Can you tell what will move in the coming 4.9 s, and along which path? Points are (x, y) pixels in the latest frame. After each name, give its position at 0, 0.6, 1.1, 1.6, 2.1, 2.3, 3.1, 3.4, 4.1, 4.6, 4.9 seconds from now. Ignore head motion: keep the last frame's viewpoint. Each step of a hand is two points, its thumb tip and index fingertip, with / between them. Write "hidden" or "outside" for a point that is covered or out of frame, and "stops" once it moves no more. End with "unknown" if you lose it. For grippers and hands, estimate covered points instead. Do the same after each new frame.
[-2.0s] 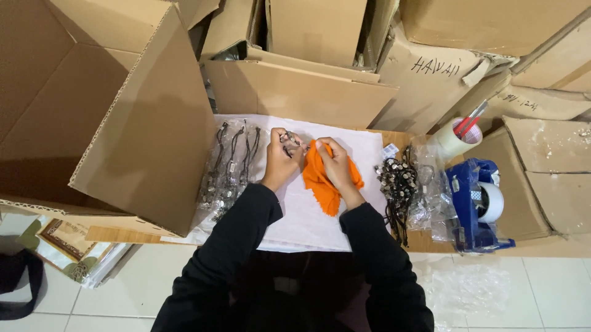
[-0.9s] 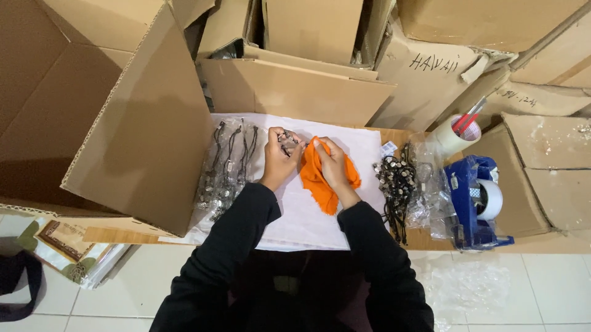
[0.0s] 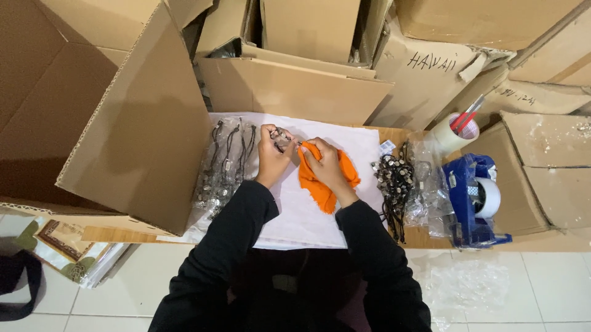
right hand: (303, 146)/(303, 147) (302, 146)/(300, 146) (314, 139)/(308, 147) (306, 142)/(303, 144) (305, 145)/(303, 147) (305, 145)/(302, 150) (306, 145)/(304, 147) (299, 152)/(303, 158) (304, 147)/(305, 153) (305, 146)/(311, 160) (302, 150)/(308, 159)

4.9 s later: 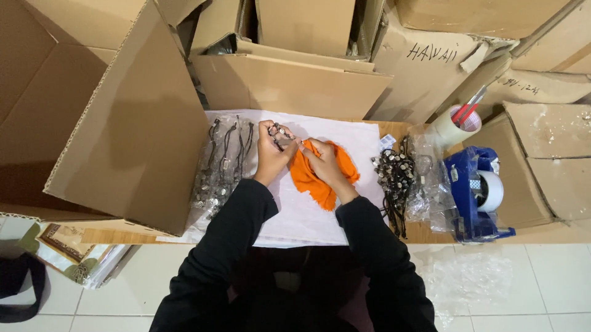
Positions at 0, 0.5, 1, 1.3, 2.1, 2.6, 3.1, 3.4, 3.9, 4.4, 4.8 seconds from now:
right hand: (300, 148)/(307, 157) (302, 146)/(307, 158) (304, 141)/(310, 156) (303, 144)/(304, 155) (304, 144)/(305, 139) (307, 142)/(311, 152) stops

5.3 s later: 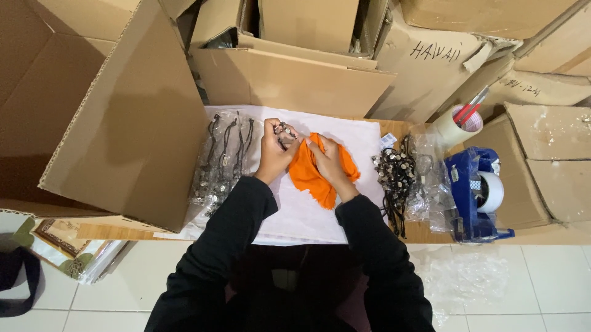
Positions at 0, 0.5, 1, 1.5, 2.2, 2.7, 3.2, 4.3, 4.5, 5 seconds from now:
black cord jewelry with silver beads: (285, 134) (287, 135) (286, 135) (284, 134) (284, 135) (285, 135) (283, 135) (275, 132) stops
left hand: (299, 138)/(281, 128) (300, 140)/(283, 129) (299, 140)/(284, 130) (298, 138)/(282, 128) (298, 139)/(283, 129) (299, 140)/(283, 129) (297, 138)/(280, 128) (292, 132)/(273, 126) stops
right hand: (307, 140)/(311, 151) (312, 139)/(317, 153) (308, 140)/(316, 155) (301, 144)/(311, 154) (304, 141)/(316, 156) (314, 141)/(312, 137) (309, 138)/(319, 129) (296, 143)/(303, 157) (295, 145)/(304, 157) (299, 141)/(305, 155)

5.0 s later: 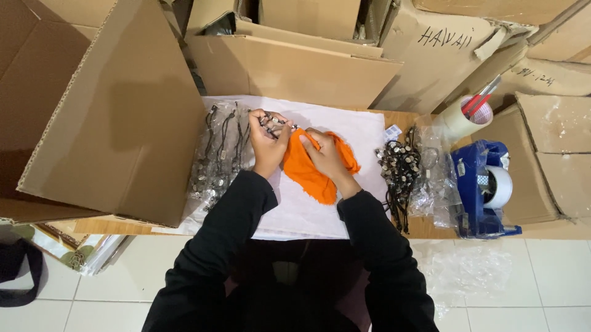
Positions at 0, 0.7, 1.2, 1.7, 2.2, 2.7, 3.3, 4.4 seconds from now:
black cord jewelry with silver beads: (272, 124) (278, 123) (282, 123) (280, 125) (279, 127) (280, 125) (289, 130) (290, 134)
left hand: (288, 122)/(268, 118) (295, 127)/(275, 117) (298, 131)/(278, 115) (298, 128)/(274, 117) (295, 127)/(274, 118) (299, 130)/(278, 117) (308, 137)/(289, 120) (306, 137)/(291, 128)
right hand: (300, 134)/(306, 148) (305, 131)/(306, 142) (313, 132)/(317, 125) (303, 135)/(301, 128) (300, 140)/(298, 144) (306, 130)/(301, 129) (315, 127)/(317, 147) (309, 129)/(306, 136)

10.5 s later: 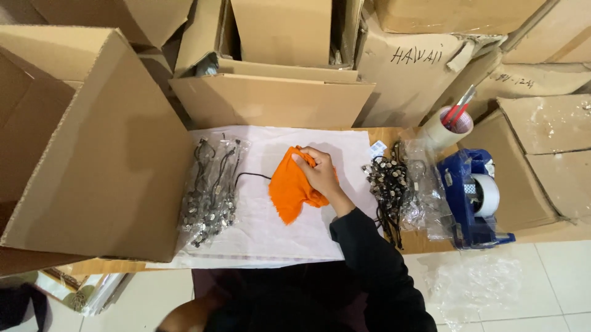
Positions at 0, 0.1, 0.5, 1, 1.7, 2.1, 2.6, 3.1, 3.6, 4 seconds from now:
black cord jewelry with silver beads: (260, 175) (260, 175) (260, 175) (277, 163) (272, 163) stops

